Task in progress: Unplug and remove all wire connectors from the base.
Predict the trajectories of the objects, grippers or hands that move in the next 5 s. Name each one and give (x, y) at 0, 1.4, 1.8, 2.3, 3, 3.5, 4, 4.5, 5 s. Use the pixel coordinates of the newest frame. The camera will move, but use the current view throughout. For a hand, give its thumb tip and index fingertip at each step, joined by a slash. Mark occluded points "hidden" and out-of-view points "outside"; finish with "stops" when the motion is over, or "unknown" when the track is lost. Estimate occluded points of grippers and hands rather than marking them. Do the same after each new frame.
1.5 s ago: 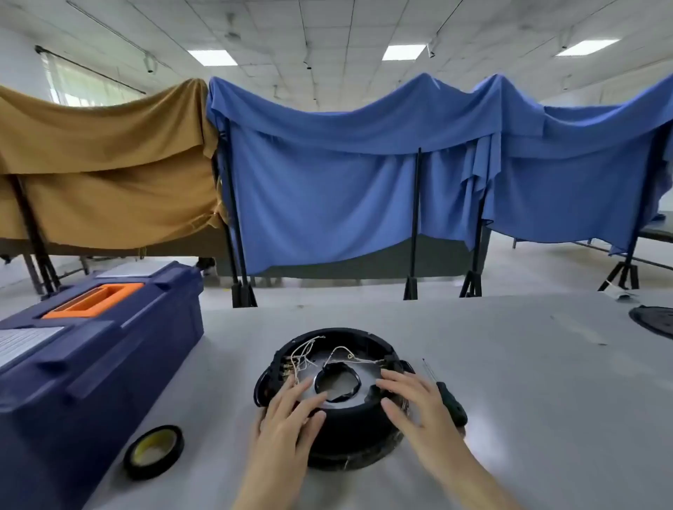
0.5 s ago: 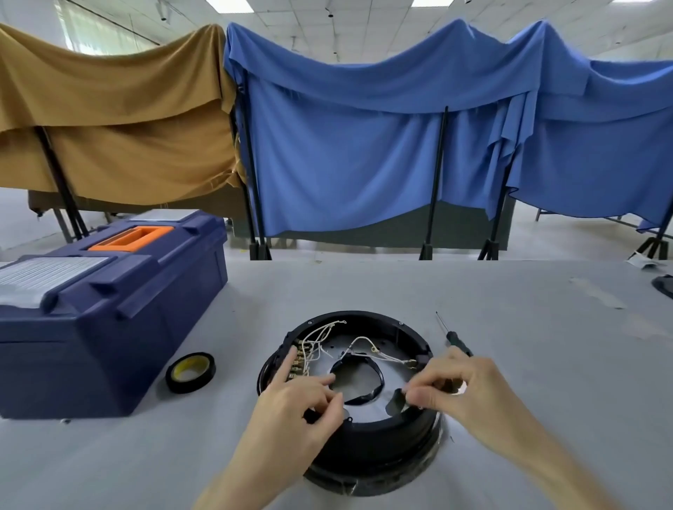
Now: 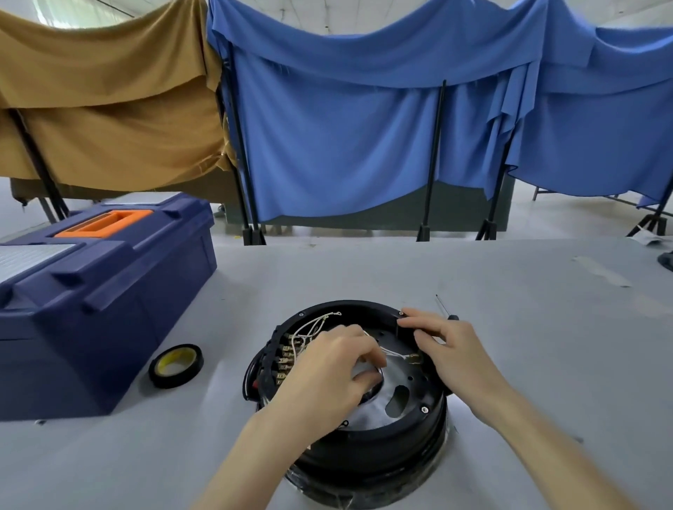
short white wire with brass connectors: (391, 352) (403, 364) (396, 362) (391, 360) (370, 353) (376, 357) (390, 363) (389, 360) (382, 361)
long white wire with brass tip: (317, 322) (317, 322) (317, 322) (317, 322) (317, 322) (317, 322) (317, 322) (317, 322) (349, 325)
left hand: (383, 365)/(388, 363) (405, 347)/(401, 340) (392, 353)/(391, 348) (384, 361)/(376, 357) (354, 349)/(351, 339) (379, 374)/(374, 351) (396, 363)/(374, 355) (379, 353)/(370, 361) (334, 335)/(345, 348)
right hand: (417, 332)/(392, 324) (416, 339)/(396, 331) (412, 339)/(396, 337) (396, 361)/(395, 361) (401, 361)/(402, 366) (405, 343)/(390, 334) (408, 346)/(395, 339) stops

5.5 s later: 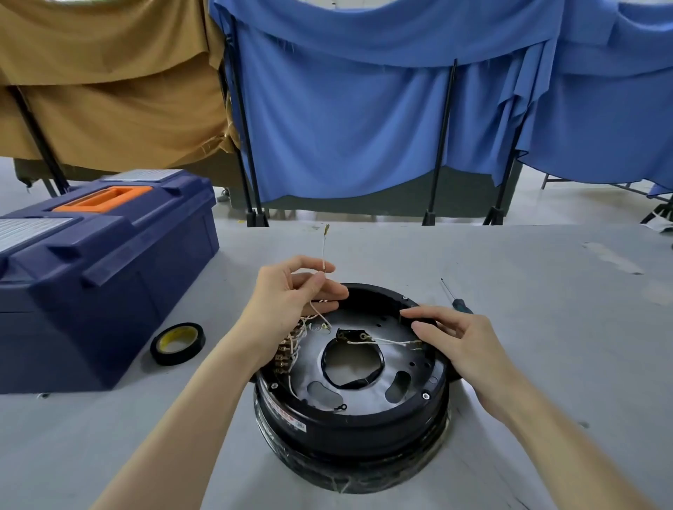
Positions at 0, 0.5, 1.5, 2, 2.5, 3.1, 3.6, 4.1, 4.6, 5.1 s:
short white wire with brass connectors: (385, 340) (385, 340) hidden hidden (392, 344) (392, 343) (391, 344) (403, 344) hidden hidden
long white wire with brass tip: (323, 268) (353, 270) (333, 294) stops
left hand: (320, 275)/(331, 274) (359, 301)/(361, 290) (393, 335)/(401, 332) (381, 343)/(392, 338) (369, 342)/(372, 354) (358, 343)/(366, 349) (358, 337)/(367, 344) (394, 318)/(368, 320) (383, 336)/(401, 341) (383, 335)/(395, 337)

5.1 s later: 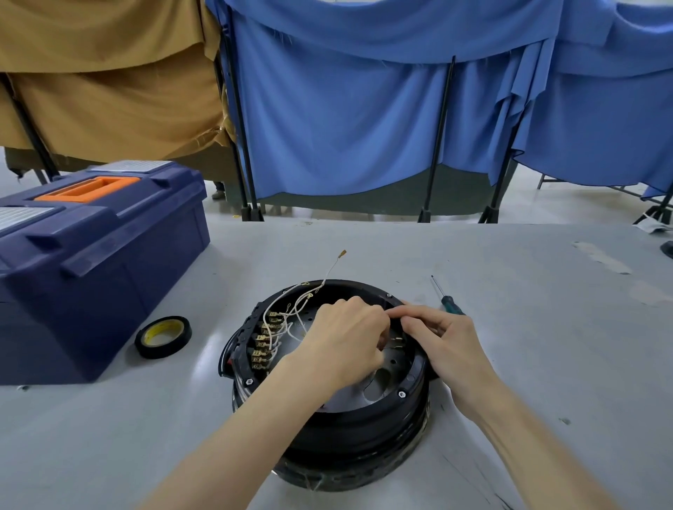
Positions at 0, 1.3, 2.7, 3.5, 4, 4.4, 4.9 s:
round black appliance base: (330, 382) (318, 379) (300, 376) stops
short white wire with brass connectors: hidden (374, 326) (416, 315) (388, 298) stops
short white wire with brass connectors: (378, 345) (378, 345) (378, 345) (365, 349) hidden hidden hidden
left hand: (369, 330)/(381, 332) (369, 320)/(375, 320) (354, 322)/(356, 296) (367, 348)/(363, 350) (352, 340)/(357, 341) (349, 339)/(356, 338) (349, 337)/(353, 337)
right hand: (403, 321)/(386, 314) (388, 317)/(370, 309) (425, 320)/(426, 340) (369, 323)/(359, 295) (371, 324)/(360, 298) (376, 324)/(361, 298) (377, 324)/(363, 298)

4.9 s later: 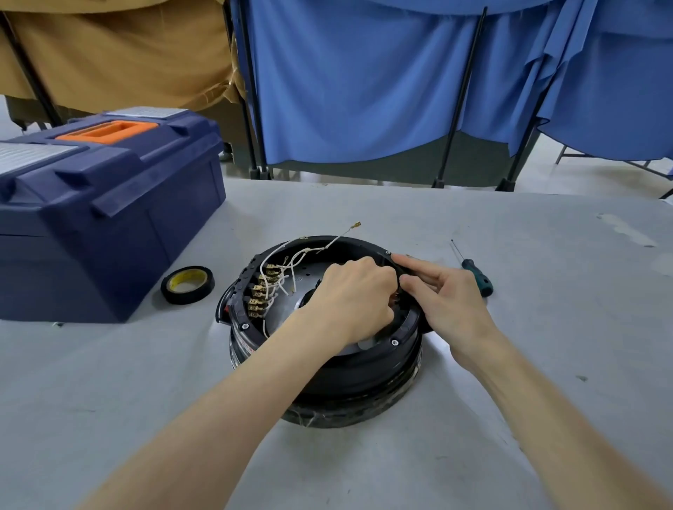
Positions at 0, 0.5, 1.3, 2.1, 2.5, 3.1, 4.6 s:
round black appliance base: (325, 328) (325, 330) (326, 327) (332, 329) (335, 328) (335, 330) (384, 345)
short white wire with brass connectors: hidden hidden (394, 297) (391, 267) (444, 259) (440, 272) hidden
long white wire with brass tip: (321, 248) (321, 248) (321, 248) (321, 248) (321, 248) hidden (331, 272)
left hand: (374, 292)/(379, 292) (381, 296)/(383, 305) (363, 286)/(370, 295) (384, 265)/(388, 241) (400, 280)/(385, 239) (352, 251)/(350, 251) (333, 272)/(326, 254)
right hand: (402, 281)/(391, 254) (403, 281)/(390, 255) (409, 280)/(395, 256) (394, 278)/(390, 284) (443, 246)/(433, 258) (459, 270)/(459, 282) (331, 274)/(336, 273)

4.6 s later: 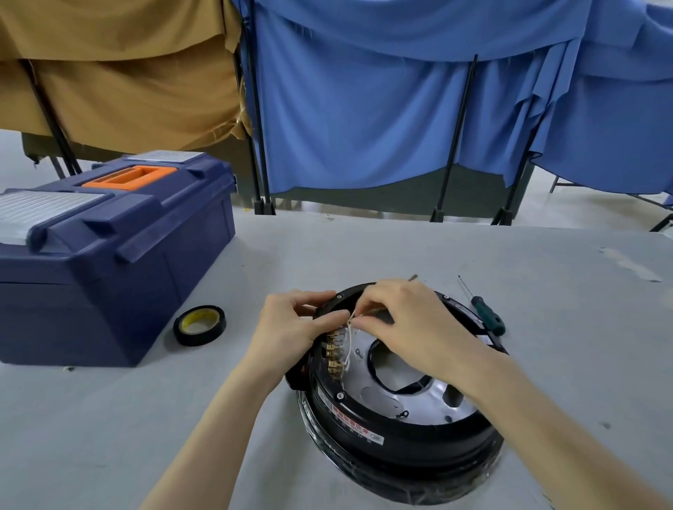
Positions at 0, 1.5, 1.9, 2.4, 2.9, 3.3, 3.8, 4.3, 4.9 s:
long white wire with brass tip: (352, 320) hidden hidden hidden hidden hidden hidden (385, 350) (385, 350)
left hand: (348, 313)/(339, 295) (330, 310)/(336, 292) stops
right hand: (347, 317)/(351, 315) (350, 325)/(348, 322) (348, 325)/(345, 325) (347, 327)/(349, 322) (352, 327)/(354, 319) (341, 332)/(345, 326) (345, 331)/(348, 328) (345, 330)/(349, 333) (334, 315)/(348, 315)

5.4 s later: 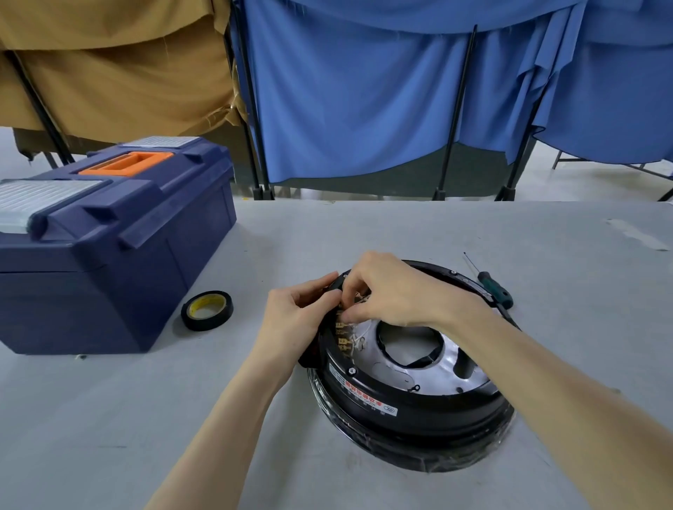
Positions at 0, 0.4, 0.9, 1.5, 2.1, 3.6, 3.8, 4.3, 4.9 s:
round black appliance base: (413, 364) (412, 363) (412, 362) (415, 361) (409, 362) (394, 359) stops
curved white wire with brass connectors: (345, 310) (342, 310) (345, 309) (351, 307) (376, 310) (424, 268) (433, 266) (444, 255) (417, 258)
left hand: (339, 290)/(342, 272) (337, 293)/(343, 274) (341, 289)/(347, 275) (337, 292)/(344, 275) (337, 290)/(341, 274) (319, 292)/(327, 274) stops
right hand: (339, 318)/(344, 317) (342, 311)/(354, 309) (350, 304)/(362, 308) (361, 304)/(372, 310) (390, 308)/(390, 323) (446, 285)/(428, 280) (439, 270)/(433, 266) (447, 259)/(443, 253) (440, 247)/(423, 242)

